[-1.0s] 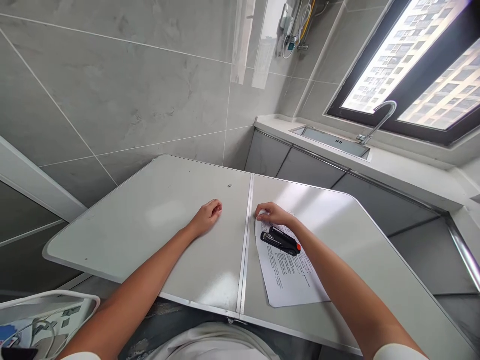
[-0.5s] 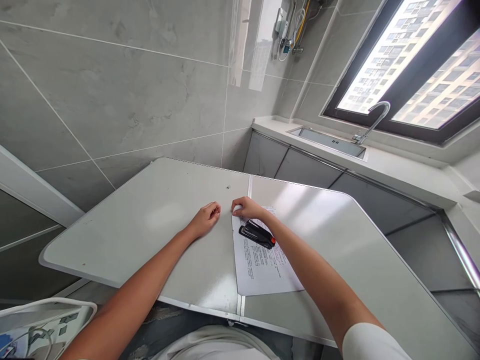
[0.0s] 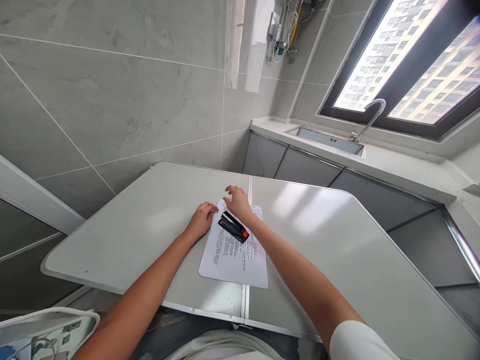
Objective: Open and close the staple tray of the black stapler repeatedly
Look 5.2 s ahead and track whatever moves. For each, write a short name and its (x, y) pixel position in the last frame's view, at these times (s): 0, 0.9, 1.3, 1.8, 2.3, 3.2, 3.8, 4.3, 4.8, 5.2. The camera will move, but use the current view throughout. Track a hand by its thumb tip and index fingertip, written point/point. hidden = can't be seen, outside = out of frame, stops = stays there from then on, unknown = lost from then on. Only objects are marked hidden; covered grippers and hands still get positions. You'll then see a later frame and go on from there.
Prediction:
black stapler with orange button: (234, 227) (214, 228) (216, 231) (218, 230) (217, 232) (218, 216) (217, 233) stops
left hand: (211, 212)/(220, 211) (202, 209)/(208, 208) (202, 209)/(208, 208) (202, 204)/(208, 204) (201, 203)/(206, 204) (202, 201)/(210, 201) (197, 202)/(195, 196) (201, 198)/(203, 205) (211, 210)/(211, 202) (215, 225)/(220, 217)
right hand: (225, 199)/(224, 193) (217, 234)/(211, 226) (217, 238)/(213, 219) (241, 229)/(233, 233) (234, 228)/(233, 235) (219, 226)/(210, 224) (218, 238)/(213, 229) (215, 235)/(215, 222) (211, 247)/(203, 250) (218, 235)/(209, 233)

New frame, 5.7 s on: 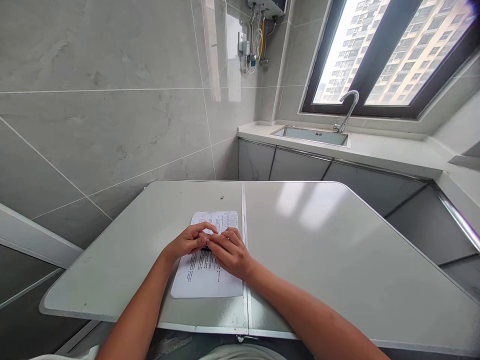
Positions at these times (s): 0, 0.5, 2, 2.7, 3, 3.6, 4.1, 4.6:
printed paper sheets: (210, 256) (210, 256) (210, 256) (209, 256) (209, 255) (233, 254) (246, 242) (246, 242)
left hand: (207, 240)/(216, 234) (210, 239)/(217, 238) (196, 220)/(194, 216) (194, 218)/(193, 220) (195, 219)/(195, 217) (212, 222)/(210, 216) (222, 205)/(227, 202) (209, 215)/(216, 214)
right hand: (213, 245)/(205, 249) (211, 243)/(206, 245) (239, 226)/(235, 219) (236, 233)/(232, 218) (235, 236)/(228, 237) (257, 235)/(250, 234) (265, 231)/(258, 232) (265, 228)/(258, 229)

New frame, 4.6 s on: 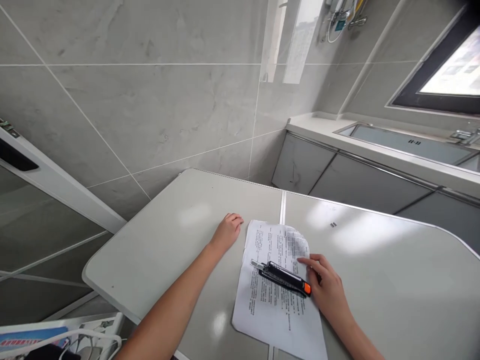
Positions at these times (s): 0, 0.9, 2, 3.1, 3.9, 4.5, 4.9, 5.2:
black stapler with orange button: (286, 280) (286, 280) (301, 277) (298, 276) (296, 279) (308, 266) (343, 263) (338, 267)
left hand: (238, 223)/(246, 224) (258, 229)/(259, 226) (270, 270)/(273, 268) (274, 269)/(276, 268) (267, 269)/(267, 268) (274, 256)/(274, 253) (270, 264)/(276, 245) (270, 265)/(277, 248)
right hand: (310, 268)/(298, 263) (315, 265)/(307, 260) (292, 278)/(291, 273) (292, 278)/(290, 274) (292, 281)/(290, 275) (306, 270)/(307, 261) (341, 268)/(339, 257) (335, 270)/(327, 252)

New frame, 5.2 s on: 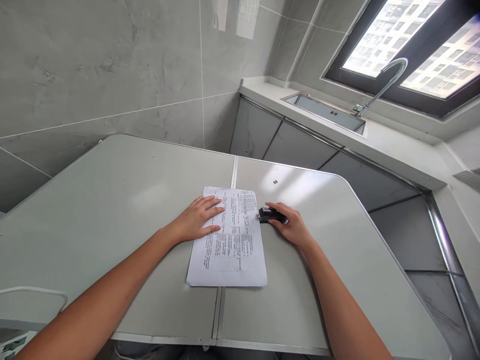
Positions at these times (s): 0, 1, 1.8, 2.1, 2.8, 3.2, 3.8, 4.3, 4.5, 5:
black stapler with orange button: (274, 215) (269, 210) (270, 207) (281, 202) (235, 234) (278, 240) stops
printed paper sheets: (229, 237) (229, 237) (229, 237) (229, 237) (243, 246) (284, 251) stops
left hand: (219, 227)/(226, 211) (219, 230)/(226, 213) (217, 229)/(225, 213) (214, 225)/(220, 210) (187, 185)/(192, 191) (186, 185)/(190, 192) stops
right hand: (271, 218)/(266, 205) (272, 212)/(259, 202) (275, 213)/(265, 197) (285, 207)/(285, 196) (240, 243)/(236, 231) (279, 245)/(279, 235) (316, 204)/(319, 214) (312, 206)/(317, 214) (311, 206)/(316, 214) (275, 211)/(269, 201)

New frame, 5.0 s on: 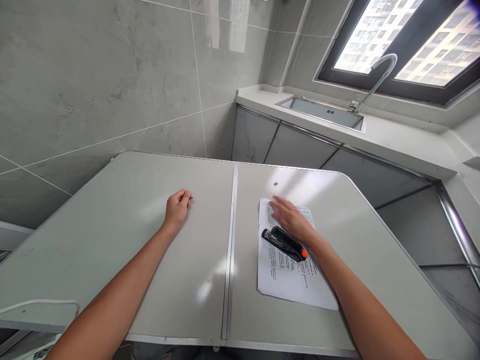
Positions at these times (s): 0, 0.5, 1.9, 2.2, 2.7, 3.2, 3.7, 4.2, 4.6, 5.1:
black stapler with orange button: (285, 244) (267, 262) (253, 261) (226, 259) (179, 244) stops
printed paper sheets: (293, 253) (275, 269) (260, 269) (231, 266) (185, 253) stops
small staple strip: (276, 184) (276, 184) (276, 184) (276, 184) (276, 184) (271, 184) (266, 185) (191, 181) stops
left hand: (189, 193)/(191, 201) (191, 194)/(193, 202) (193, 195)/(194, 203) (191, 193)/(193, 201) (161, 184)/(162, 189) (170, 187)/(171, 193) stops
right hand: (277, 213)/(270, 203) (246, 234)/(236, 217) (235, 238)/(223, 223) (211, 234)/(203, 219) (171, 224)/(168, 211) (265, 183)/(265, 175) (268, 185)/(263, 184) (189, 183)/(187, 181) (222, 183)/(213, 182) (299, 202)/(295, 202)

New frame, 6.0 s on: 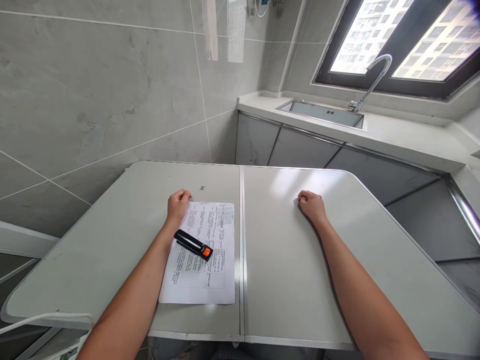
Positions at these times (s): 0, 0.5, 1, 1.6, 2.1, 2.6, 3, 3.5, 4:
black stapler with orange button: (193, 245) (193, 245) (193, 245) (193, 245) (223, 241) (236, 240) (236, 240) (238, 238) (239, 237)
printed paper sheets: (201, 253) (201, 253) (201, 253) (203, 252) (229, 248) (244, 248) stops
left hand: (190, 193)/(191, 200) (207, 201)/(209, 198) (205, 201)/(206, 205) (201, 198)/(201, 197) (203, 202)/(191, 213) (215, 208)/(212, 219) (220, 213)/(224, 216) (224, 220)/(227, 223) (224, 220)/(226, 223)
right hand: (303, 200)/(299, 201) (291, 200)/(285, 202) (239, 228)/(236, 224) (230, 246)/(222, 248) (255, 241)/(249, 244) (268, 239)/(265, 241) (244, 255)/(245, 246) (246, 248)/(245, 241) (261, 236)/(265, 242)

